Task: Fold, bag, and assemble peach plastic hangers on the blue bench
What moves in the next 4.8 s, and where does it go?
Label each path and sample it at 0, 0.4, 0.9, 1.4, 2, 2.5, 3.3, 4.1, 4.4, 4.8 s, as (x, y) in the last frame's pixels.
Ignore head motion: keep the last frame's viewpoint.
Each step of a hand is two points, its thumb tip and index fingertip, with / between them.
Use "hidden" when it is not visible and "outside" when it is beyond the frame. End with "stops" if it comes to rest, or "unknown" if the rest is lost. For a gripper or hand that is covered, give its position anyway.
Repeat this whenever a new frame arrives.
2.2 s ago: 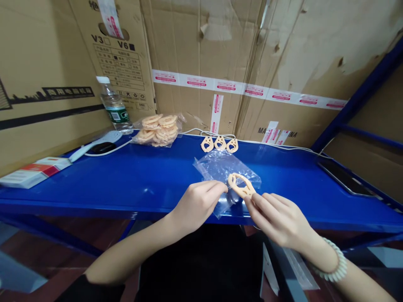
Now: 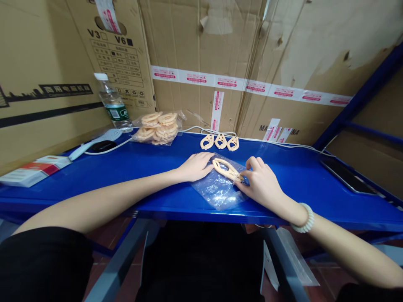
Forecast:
peach folded plastic hanger: (227, 170) (225, 166) (230, 166) (223, 162) stops
peach folded plastic hanger: (233, 143) (233, 143) (233, 143) (233, 143) (232, 144) (243, 155) (236, 191) (219, 163) stops
peach folded plastic hanger: (220, 142) (220, 142) (220, 142) (220, 142) (220, 142) (220, 142) (220, 142) (220, 142) (220, 142) (235, 150)
left hand: (214, 164)/(215, 155) (215, 167)/(214, 150) (216, 169)/(214, 149) (215, 169)/(213, 148) (227, 211)/(240, 205) (217, 199)/(220, 201) (212, 182)/(216, 184) (207, 203)/(214, 201) (214, 207)/(213, 209) (212, 199)/(212, 205)
right hand: (236, 179)/(243, 179) (234, 177)/(241, 176) (241, 174)/(247, 172) (235, 169)/(242, 170) (242, 148)/(228, 140) (254, 159)/(248, 158) (254, 207)/(239, 209) (228, 155)/(229, 156) (229, 145)/(216, 138) (245, 150)/(241, 151)

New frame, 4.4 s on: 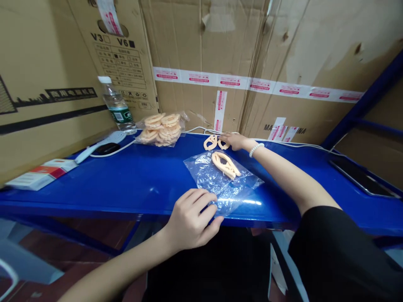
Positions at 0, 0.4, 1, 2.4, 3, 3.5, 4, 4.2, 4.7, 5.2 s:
peach folded plastic hanger: (223, 143) (239, 150) (243, 194) (203, 174) stops
peach folded plastic hanger: (210, 143) (210, 143) (210, 143) (210, 143) (211, 145) (232, 151) (231, 203) (224, 190) (201, 171) (199, 169)
clear plastic bag: (222, 180) (221, 179) (221, 178) (214, 176) (217, 177) stops
left hand: (219, 211)/(218, 213) (216, 202)/(217, 208) (210, 206)/(217, 198) (204, 201)/(213, 188) (204, 202)/(214, 192) (204, 202)/(215, 192) (204, 202)/(213, 190) (204, 201)/(212, 188) (205, 204)/(213, 189) (209, 211)/(213, 191)
right hand: (232, 145)/(219, 139) (249, 150)/(245, 151) (277, 206)/(261, 201) (218, 185)/(215, 187) (220, 147)/(212, 141) (246, 153)/(238, 148) (263, 230)/(244, 229) (235, 207)/(235, 215) (227, 193)/(216, 187) (218, 201)/(208, 190)

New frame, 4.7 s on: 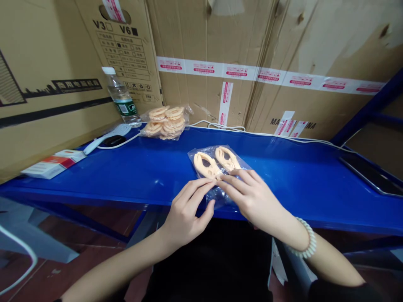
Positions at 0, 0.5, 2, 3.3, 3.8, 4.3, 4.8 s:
peach folded plastic hanger: (229, 160) (229, 160) (232, 173) stops
peach folded plastic hanger: (227, 159) (227, 159) (230, 172) stops
peach folded plastic hanger: (206, 164) (203, 162) (204, 172) (204, 170) (203, 170) (206, 172) (206, 172)
left hand: (210, 198)/(218, 183) (214, 205)/(218, 185) (194, 187)/(201, 189) (190, 207)/(199, 193) (184, 211)/(199, 192) (191, 216)/(199, 193) (190, 207)/(198, 185)
right hand: (232, 187)/(221, 181) (222, 194)/(213, 184) (247, 174)/(240, 167) (251, 188)/(244, 189) (261, 184)/(245, 181) (268, 186)/(246, 178) (262, 195)/(252, 186)

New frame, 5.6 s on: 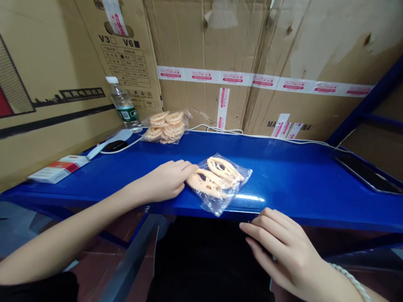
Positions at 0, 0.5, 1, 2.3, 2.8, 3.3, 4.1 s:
peach folded plastic hanger: (225, 170) (220, 174) (224, 173) (317, 162) (313, 153) (311, 152) (316, 149)
peach folded plastic hanger: (224, 169) (219, 172) (223, 172) (315, 160) (312, 151) (310, 149) (315, 148)
peach folded plastic hanger: (209, 185) (233, 196) (234, 191) (300, 156) (298, 149) (297, 148) (302, 148)
peach folded plastic hanger: (207, 184) (231, 194) (233, 189) (298, 154) (296, 147) (294, 147) (300, 146)
clear plastic bag: (219, 183) (230, 184) (234, 183) (306, 160) (303, 150) (301, 150) (308, 149)
left hand: (185, 178)/(199, 171) (217, 213)/(212, 201) (191, 183)/(217, 181) (302, 164)/(301, 165) unknown
right hand: (252, 237)/(240, 228) (250, 225)/(241, 212) (225, 222)/(213, 205) (326, 172)/(319, 172) (325, 161)/(319, 158) (323, 159)/(317, 158) (274, 140)/(268, 133)

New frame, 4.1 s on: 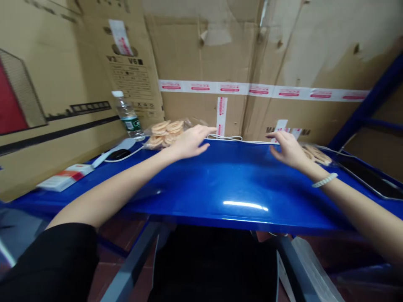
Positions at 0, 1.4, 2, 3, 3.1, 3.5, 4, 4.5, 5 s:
clear plastic bag: (167, 129) (168, 125) (175, 118) (225, 179) (227, 178) (229, 184) (224, 185) stops
bunch of peach folded hangers: (166, 128) (168, 124) (173, 117) (218, 172) (219, 173) (224, 177) (220, 183) stops
left hand: (208, 144)/(217, 132) (161, 124)/(156, 124) (169, 122)/(161, 119) (203, 165)/(212, 163) (203, 165)/(212, 164) (211, 185)/(219, 178) (203, 154)/(202, 151) (202, 165)/(206, 161) (207, 171)/(210, 167)

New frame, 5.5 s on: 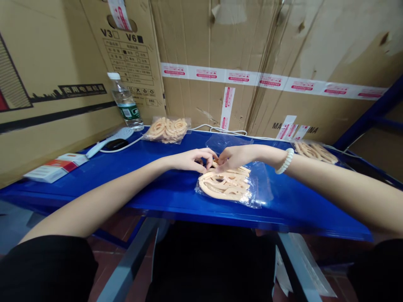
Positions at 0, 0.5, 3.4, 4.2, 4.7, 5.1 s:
clear plastic bag: (229, 180) (230, 178) hidden (177, 114) stops
bunch of peach folded hangers: (225, 181) (224, 179) (237, 159) (233, 150) (231, 140) (233, 142)
right hand: (215, 176)/(224, 173) (217, 178)/(223, 173) (231, 152)/(226, 146) (233, 167)/(234, 149) (233, 149)/(235, 137) (241, 158)/(245, 143)

